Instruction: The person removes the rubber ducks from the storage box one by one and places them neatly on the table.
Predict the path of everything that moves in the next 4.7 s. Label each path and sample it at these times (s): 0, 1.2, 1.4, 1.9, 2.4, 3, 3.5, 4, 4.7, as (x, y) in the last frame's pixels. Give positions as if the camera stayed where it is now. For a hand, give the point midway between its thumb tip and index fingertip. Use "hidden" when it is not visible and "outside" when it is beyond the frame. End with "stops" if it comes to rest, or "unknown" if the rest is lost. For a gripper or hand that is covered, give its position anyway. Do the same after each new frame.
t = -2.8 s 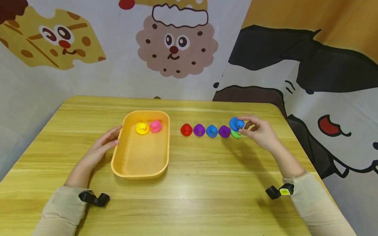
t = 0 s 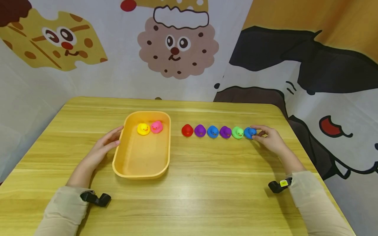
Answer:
right hand: (254, 131) (257, 123) (254, 121) (240, 123) (215, 125) (188, 126) (171, 128) (162, 126) (155, 126)

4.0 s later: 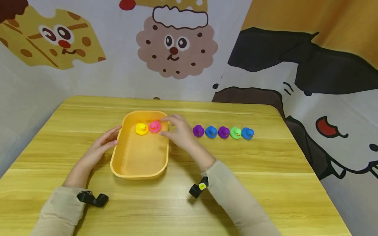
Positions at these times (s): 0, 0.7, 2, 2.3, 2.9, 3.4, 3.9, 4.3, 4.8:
pink rubber duck: (155, 127) (155, 127) (155, 125) (154, 125) (154, 124) (154, 122) (155, 118) (158, 118) (168, 116)
right hand: (161, 126) (154, 126) (152, 125) (152, 125) (151, 125) (151, 122) (153, 117) (157, 118) (167, 116)

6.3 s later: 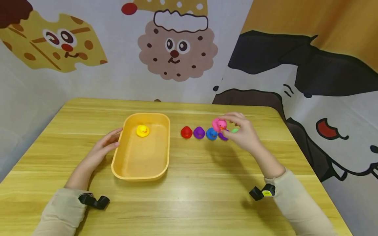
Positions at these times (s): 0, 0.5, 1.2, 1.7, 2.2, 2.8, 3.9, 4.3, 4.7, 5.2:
pink rubber duck: (220, 125) (239, 125) (257, 127) (263, 128) (264, 131) (261, 134) stops
right hand: (221, 125) (242, 126) (260, 127) (266, 128) (268, 130) (264, 134) (264, 135) (265, 134) (266, 128) (254, 124)

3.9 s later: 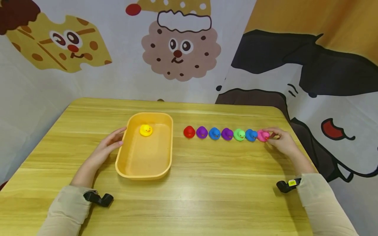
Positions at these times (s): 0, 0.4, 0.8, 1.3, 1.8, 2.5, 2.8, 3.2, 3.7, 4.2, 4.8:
right hand: (267, 135) (268, 134) (270, 128) (257, 124) (237, 125) (200, 123) (183, 126) (165, 130) (154, 128) (149, 127) (147, 125)

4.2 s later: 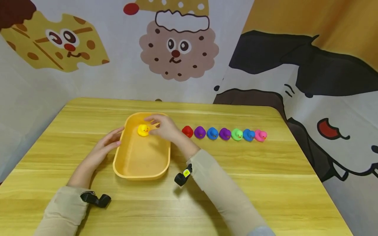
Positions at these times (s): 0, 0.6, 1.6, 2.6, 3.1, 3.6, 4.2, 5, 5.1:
yellow rubber duck: (144, 130) (144, 130) (144, 130) (145, 130) (144, 130) (143, 128) (144, 122) (160, 121) (164, 121)
right hand: (147, 126) (145, 125) (144, 128) (145, 130) (144, 129) (143, 127) (146, 122) (163, 122) (166, 122)

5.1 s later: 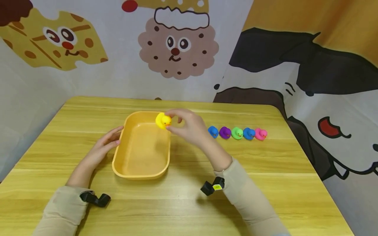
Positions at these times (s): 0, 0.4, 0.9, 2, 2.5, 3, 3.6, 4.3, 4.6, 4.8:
yellow rubber duck: (164, 121) (180, 122) (198, 122) (233, 123) (247, 122) (259, 123) (270, 124) (275, 128) (275, 130) (275, 132)
right hand: (166, 121) (182, 123) (202, 123) (238, 123) (252, 123) (265, 123) (275, 124) (281, 127) (281, 129) (281, 131)

